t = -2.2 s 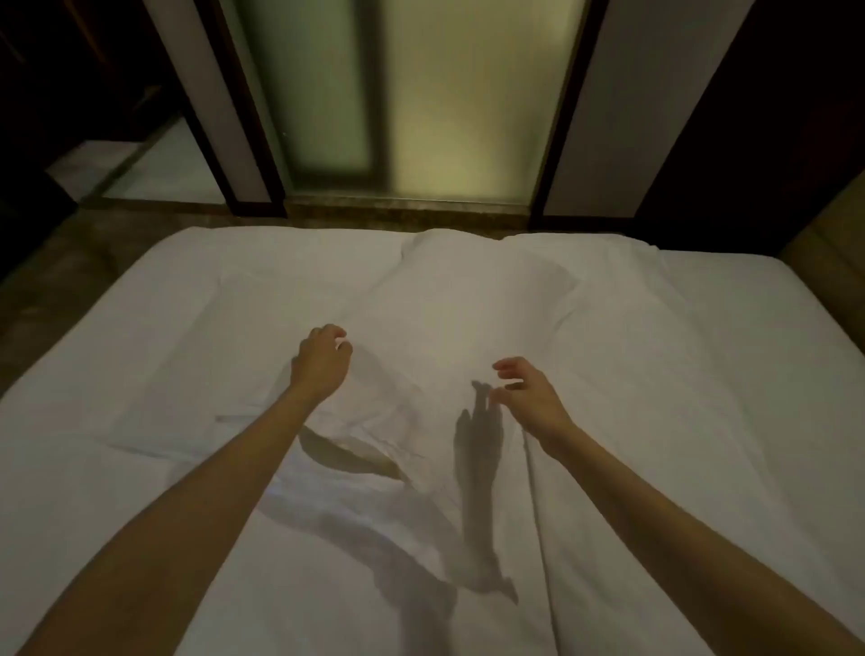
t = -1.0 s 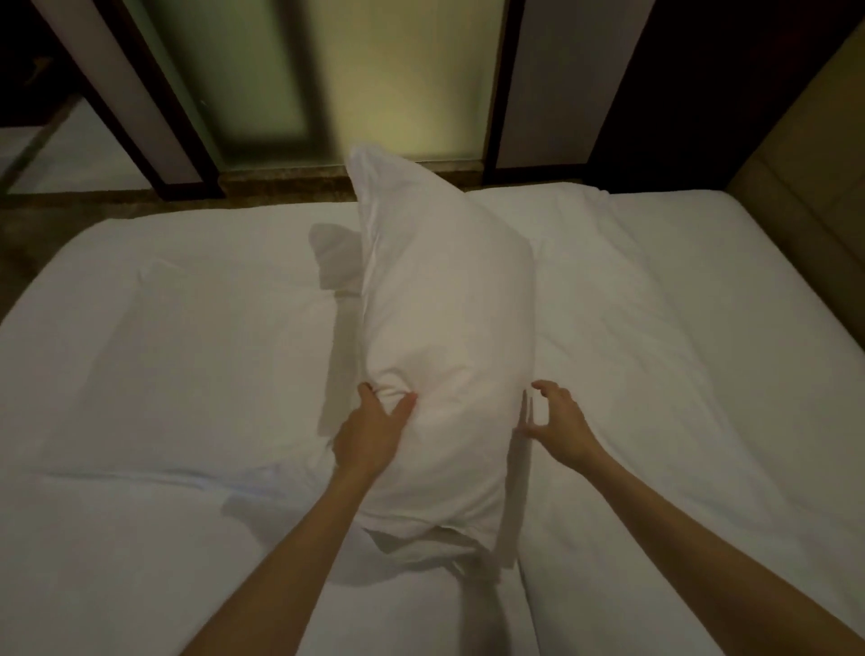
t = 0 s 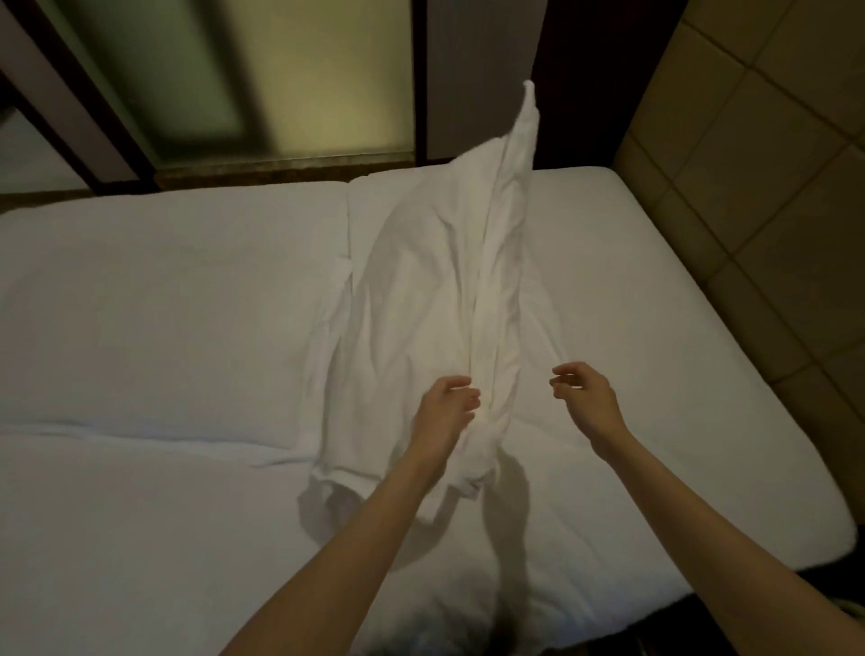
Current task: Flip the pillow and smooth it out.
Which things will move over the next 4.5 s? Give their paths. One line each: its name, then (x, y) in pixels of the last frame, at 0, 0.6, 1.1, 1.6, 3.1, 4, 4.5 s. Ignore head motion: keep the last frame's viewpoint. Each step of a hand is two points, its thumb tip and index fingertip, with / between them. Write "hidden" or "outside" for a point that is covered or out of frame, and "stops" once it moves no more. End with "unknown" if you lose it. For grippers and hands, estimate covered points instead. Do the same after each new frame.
white pillow: (432, 318) (482, 347) (482, 347) (472, 342) (805, 304) (705, 186) (701, 114)
left hand: (472, 395)/(473, 385) (437, 352)/(441, 344) (413, 303)/(398, 306) (408, 305)/(401, 324) (694, 265)/(695, 284) (594, 166)/(605, 182) (608, 109)/(623, 115)
right hand: (559, 389)/(551, 375) (572, 369)/(583, 353) (537, 317)/(570, 319) (530, 318)/(531, 338) outside outside outside

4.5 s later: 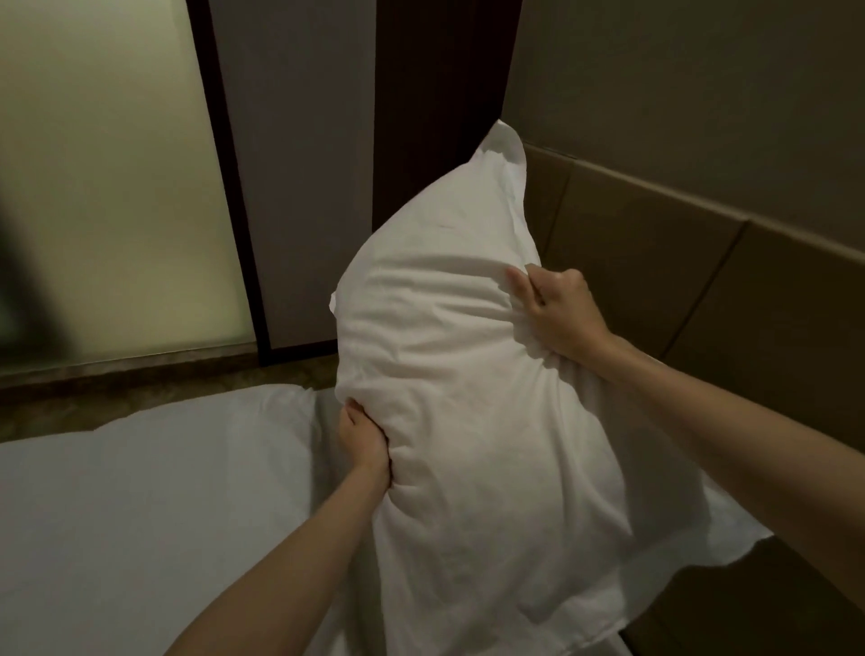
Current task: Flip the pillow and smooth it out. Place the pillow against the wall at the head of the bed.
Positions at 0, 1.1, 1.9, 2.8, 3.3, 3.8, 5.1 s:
white pillow: (466, 392) (456, 409) (462, 420) (462, 401) stops
left hand: (350, 396)/(376, 396) (469, 471)/(446, 432) (404, 430)/(400, 426) (427, 464)/(447, 473) outside outside unknown
right hand: (511, 269)/(533, 304) (519, 394)/(521, 386) (569, 409)/(567, 385) (614, 467)/(603, 479) outside outside outside

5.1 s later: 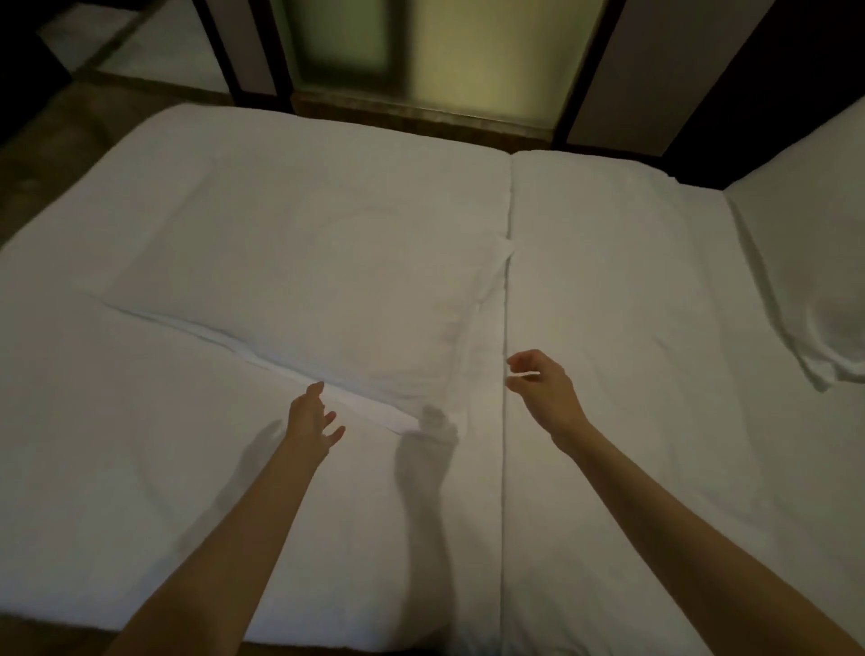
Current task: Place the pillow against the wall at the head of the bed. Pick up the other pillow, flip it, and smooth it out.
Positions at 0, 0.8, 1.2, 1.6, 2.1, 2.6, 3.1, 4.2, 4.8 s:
white pillow: (311, 291) (332, 312) (339, 320) (337, 317) (362, 354) (428, 357) (573, 404) outside outside
left hand: (325, 386)/(325, 390) (291, 298)/(287, 314) (293, 318)/(289, 328) (290, 317)/(281, 322) (298, 354)/(291, 362) (342, 356)/(332, 351) (530, 390)/(501, 369) outside outside
right hand: (508, 381)/(506, 365) (380, 232)/(399, 213) (347, 218)/(375, 200) (346, 233)/(376, 226) (378, 273)/(406, 278) (486, 281)/(509, 295) (795, 388)/(815, 420) outside outside

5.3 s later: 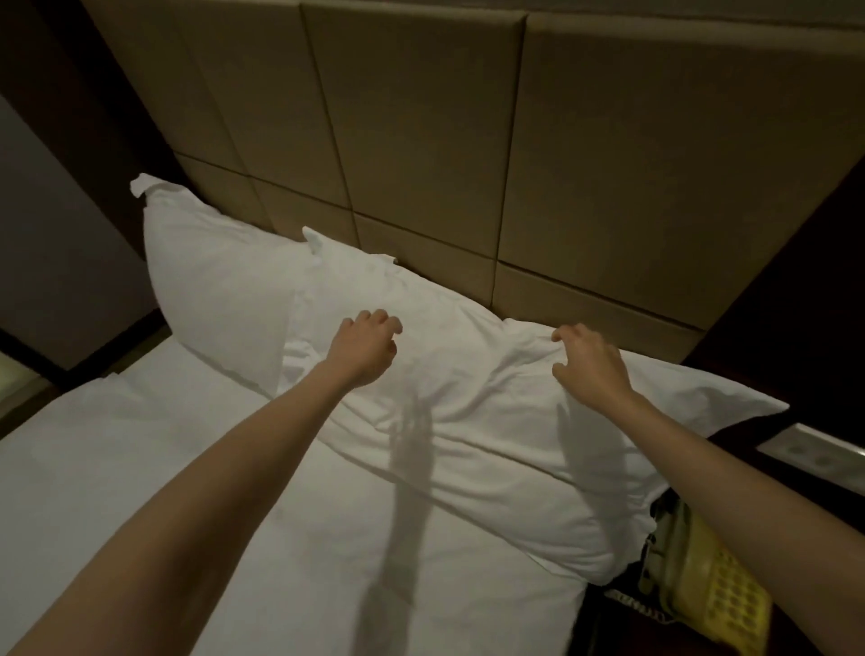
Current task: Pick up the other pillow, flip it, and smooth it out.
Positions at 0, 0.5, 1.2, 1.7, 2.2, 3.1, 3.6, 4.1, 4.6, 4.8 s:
white pillow: (480, 413) (480, 413) (494, 380) (502, 371) (496, 386) (502, 409) (502, 409) (488, 417) (488, 410) (490, 410)
left hand: (389, 337)/(395, 324) (433, 340)/(437, 290) (437, 297)/(419, 283) (424, 300)/(428, 279) (406, 291)/(405, 288) (320, 306)/(330, 307) (311, 287)/(309, 259) (282, 282)/(286, 278) (194, 204)/(198, 205) (250, 242)/(256, 239)
right hand: (559, 363)/(556, 338) (538, 388)/(564, 351) (555, 323)/(570, 328) (556, 355)/(565, 334) (553, 317)/(571, 327) (466, 313)/(460, 304) (376, 308)/(386, 263) (380, 307)/(394, 285) (374, 312)/(384, 292) (371, 313)/(384, 298)

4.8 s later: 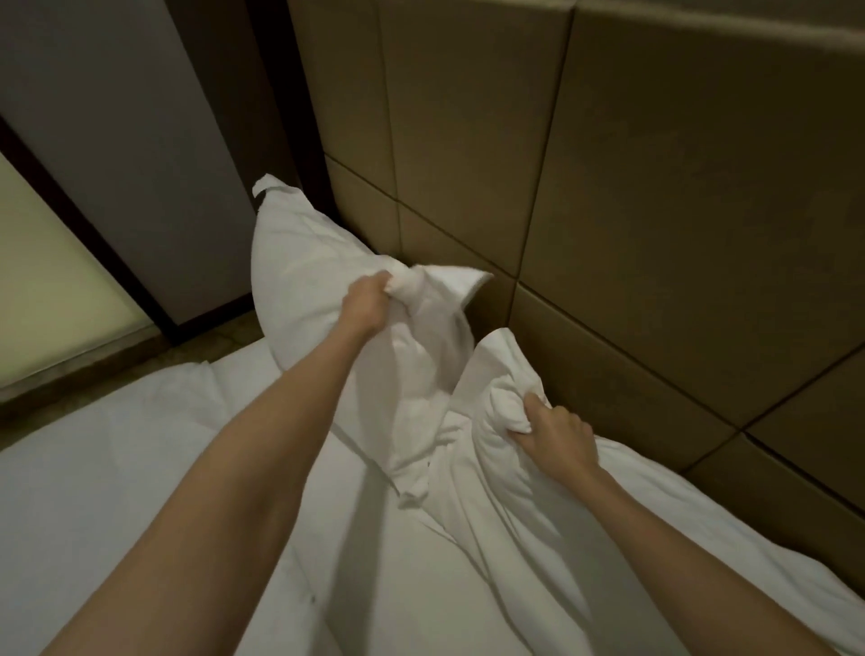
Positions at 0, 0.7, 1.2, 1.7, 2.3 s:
white pillow: (595, 541) (573, 490) (595, 520) (601, 529) (612, 518)
left hand: (386, 292)/(392, 286) (367, 328)/(379, 321) (392, 384)/(406, 385) (363, 390)/(387, 393) (423, 432)/(435, 404)
right hand: (508, 422)/(527, 402) (500, 304)/(512, 325) (533, 417)/(571, 400) (567, 438)/(606, 464) (643, 439)/(659, 450)

